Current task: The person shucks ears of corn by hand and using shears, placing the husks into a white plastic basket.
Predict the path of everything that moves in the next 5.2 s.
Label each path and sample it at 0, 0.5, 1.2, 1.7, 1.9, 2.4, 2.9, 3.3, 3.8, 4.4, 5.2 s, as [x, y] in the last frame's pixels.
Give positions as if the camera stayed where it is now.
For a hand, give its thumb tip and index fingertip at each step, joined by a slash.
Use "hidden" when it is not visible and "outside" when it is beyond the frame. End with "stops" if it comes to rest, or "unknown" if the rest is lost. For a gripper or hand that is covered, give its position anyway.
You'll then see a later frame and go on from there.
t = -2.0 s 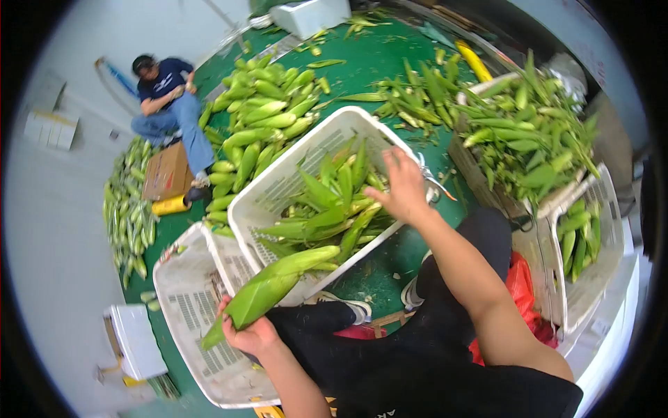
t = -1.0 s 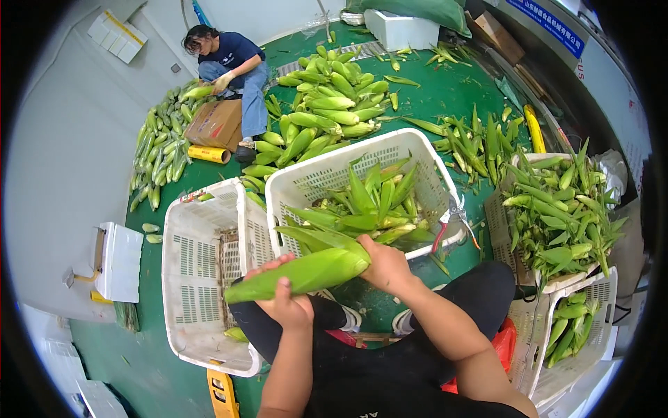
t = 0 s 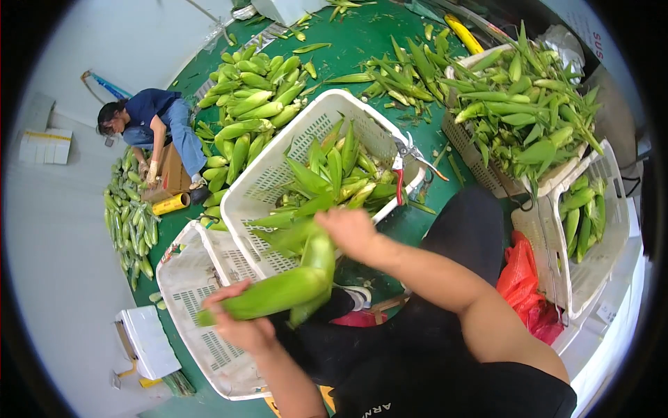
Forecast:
green ear of corn: [269, 295] [305, 373] [308, 379] [326, 369] [335, 348] [328, 323] [327, 336] [341, 330] [337, 348] [327, 353] [323, 328]
left hand: [218, 303]/[225, 296] [354, 376]/[302, 360] [309, 384]/[300, 393] [311, 366]/[321, 375] [301, 349]/[305, 360] [329, 354]/[340, 355] [287, 343]/[294, 350] [366, 364]/[364, 369] [332, 350]/[318, 338] [308, 347]/[303, 329] [262, 310]/[245, 302]
right hand: [333, 226]/[327, 220] [302, 379]/[324, 372] [312, 382]/[321, 380] [314, 365]/[346, 362] [342, 317]/[351, 328] [321, 293]/[330, 305] [329, 301]/[332, 318] [332, 290]/[330, 306] [318, 311]/[316, 322] [306, 314]/[301, 325] [318, 345]/[306, 308]

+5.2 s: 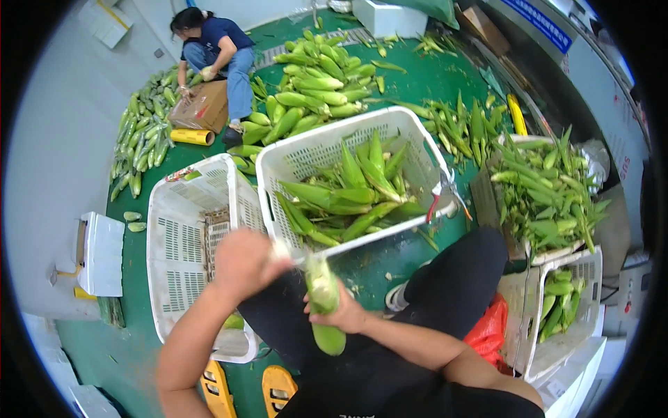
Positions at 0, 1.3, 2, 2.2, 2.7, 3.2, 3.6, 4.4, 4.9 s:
green ear of corn: [325, 305] [349, 168] [300, 41] hidden hidden hidden hidden hidden hidden
green ear of corn: [234, 322] [234, 322] [234, 322] [232, 327] [209, 330] hidden hidden [328, 271] [343, 270]
red-handled pruning shears: [445, 190] [445, 190] [445, 190] [445, 190] [445, 190] [441, 195] [416, 206] [357, 230] [367, 222]
left hand: [285, 261]/[272, 245] [326, 292]/[308, 272] [255, 332]/[245, 324] [242, 334]/[239, 334] [248, 341]/[248, 323] [136, 288]/[150, 282] [303, 216]/[317, 223] [321, 224]/[329, 233] [335, 224]/[343, 234]
right hand: [312, 322]/[315, 280] [358, 150]/[372, 130] [303, 40]/[316, 26] [308, 140]/[296, 125] [445, 224]/[446, 211] [426, 222]/[458, 198] [412, 225]/[410, 219] [373, 245]/[348, 225] [378, 235]/[360, 224]

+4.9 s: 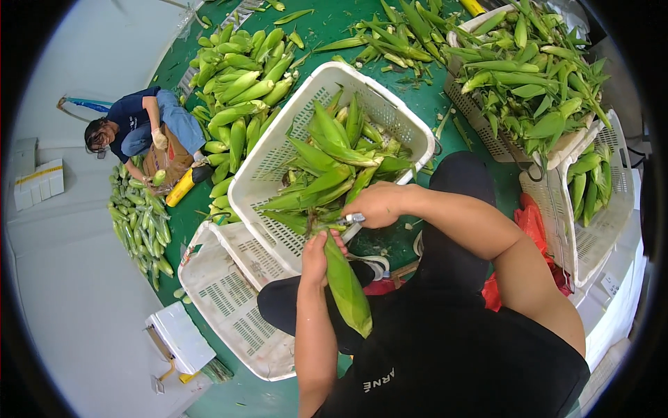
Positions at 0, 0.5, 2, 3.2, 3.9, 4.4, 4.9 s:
green ear of corn: [345, 284] [269, 269] [286, 271] [304, 321] [326, 369] [328, 373] [336, 343]
red-handled pruning shears: [350, 219] [367, 222] [423, 116] hidden [380, 165] stops
left hand: [324, 232]/[337, 236] [251, 272]/[242, 266] [256, 283]/[238, 278] [323, 304]/[299, 299] [352, 350]/[325, 348] [333, 355]/[327, 358] [320, 345]/[322, 351]
right hand: [367, 223]/[347, 218] [365, 242]/[357, 229] [406, 136]/[432, 111] [326, 216]/[331, 190] [332, 352]/[352, 350] [341, 356]/[350, 346] [360, 320]/[367, 322]

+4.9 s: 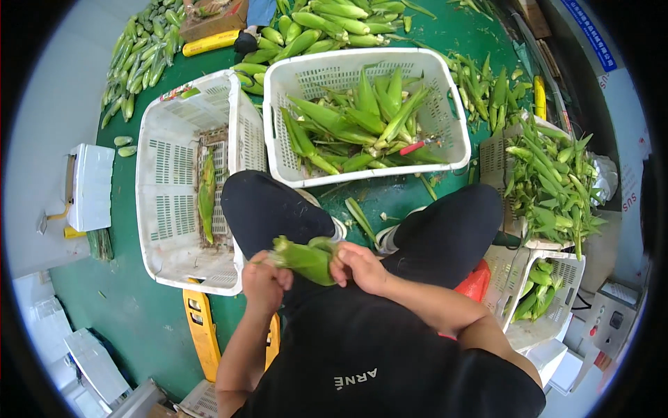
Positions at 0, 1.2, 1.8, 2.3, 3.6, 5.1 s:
green ear of corn: [311, 260] [298, 260] [310, 224] outside hidden hidden
ear of corn with brown-streaked husk: [207, 196] [207, 196] [207, 196] [210, 208] [126, 181] [335, 193]
red-handled pruning shears: [413, 147] [413, 147] [413, 147] [413, 147] hidden [373, 135]
left hand: [273, 261]/[272, 269] [252, 250]/[262, 267] [283, 249]/[292, 242] [223, 233]/[221, 232] [94, 207]/[74, 208] [333, 131]/[341, 142]
right hand: [337, 255]/[339, 262] [322, 232]/[324, 248] [297, 248]/[308, 186] outside [424, 144]/[440, 137] [382, 147]/[366, 126]

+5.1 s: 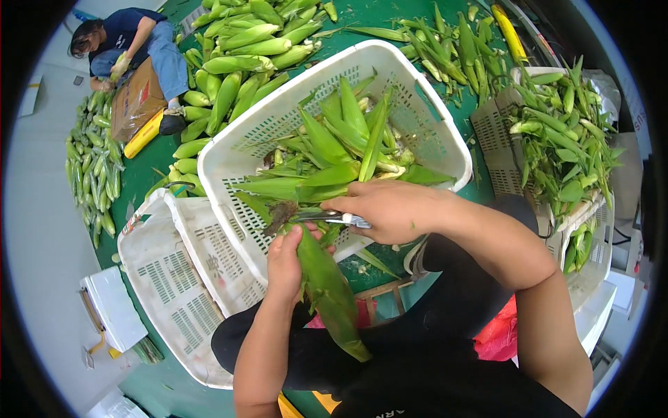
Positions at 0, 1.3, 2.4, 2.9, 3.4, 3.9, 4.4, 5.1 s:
ear of corn with brown-streaked husk: [328, 291] [205, 261] [217, 253] [215, 278] [249, 210] [267, 222] [256, 256] [257, 232]
red-handled pruning shears: [342, 219] [331, 253] [449, 140] [454, 160] stops
left hand: [295, 225]/[310, 228] [178, 308]/[149, 260] [149, 296]/[151, 255] [160, 338]/[140, 276] [159, 271]/[154, 236] [179, 277]/[206, 255] [160, 256]/[194, 238] [206, 240]/[199, 225]
right hand: [360, 228]/[330, 206] [328, 277]/[316, 246] [435, 164]/[458, 132] [333, 264]/[317, 242] [329, 186]/[332, 192] [350, 202]/[347, 182] [310, 288]/[286, 227] [351, 168]/[340, 184]

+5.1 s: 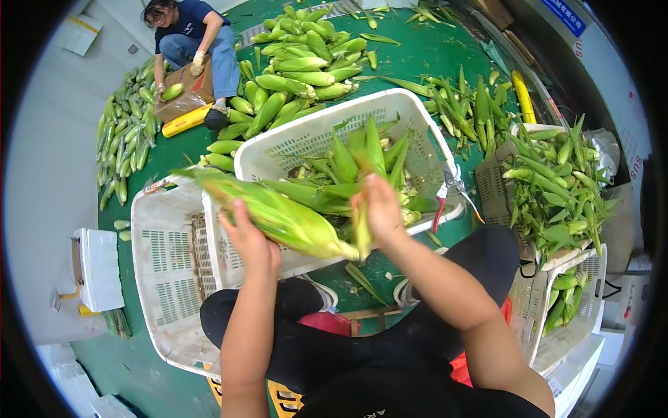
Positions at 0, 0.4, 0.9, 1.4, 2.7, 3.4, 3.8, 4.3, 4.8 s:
ear of corn with brown-streaked husk: [277, 214] [295, 188] [410, 129] [324, 182] [330, 358] [372, 393] [379, 387] [381, 390] [330, 368]
left hand: [238, 200]/[231, 192] [240, 200]/[265, 182] [299, 230]/[279, 199] [325, 219]/[304, 180] [300, 371]/[294, 370] [359, 396]/[351, 404] [372, 390]/[369, 399] [381, 396]/[360, 399] [286, 356]/[289, 367]
right hand: [367, 179]/[355, 191] [301, 239]/[312, 197] [380, 160]/[415, 146] [330, 234]/[361, 186] [322, 377]/[331, 341] [370, 414]/[398, 388] [389, 399]/[411, 386] [378, 390]/[405, 390] [358, 373]/[367, 375]

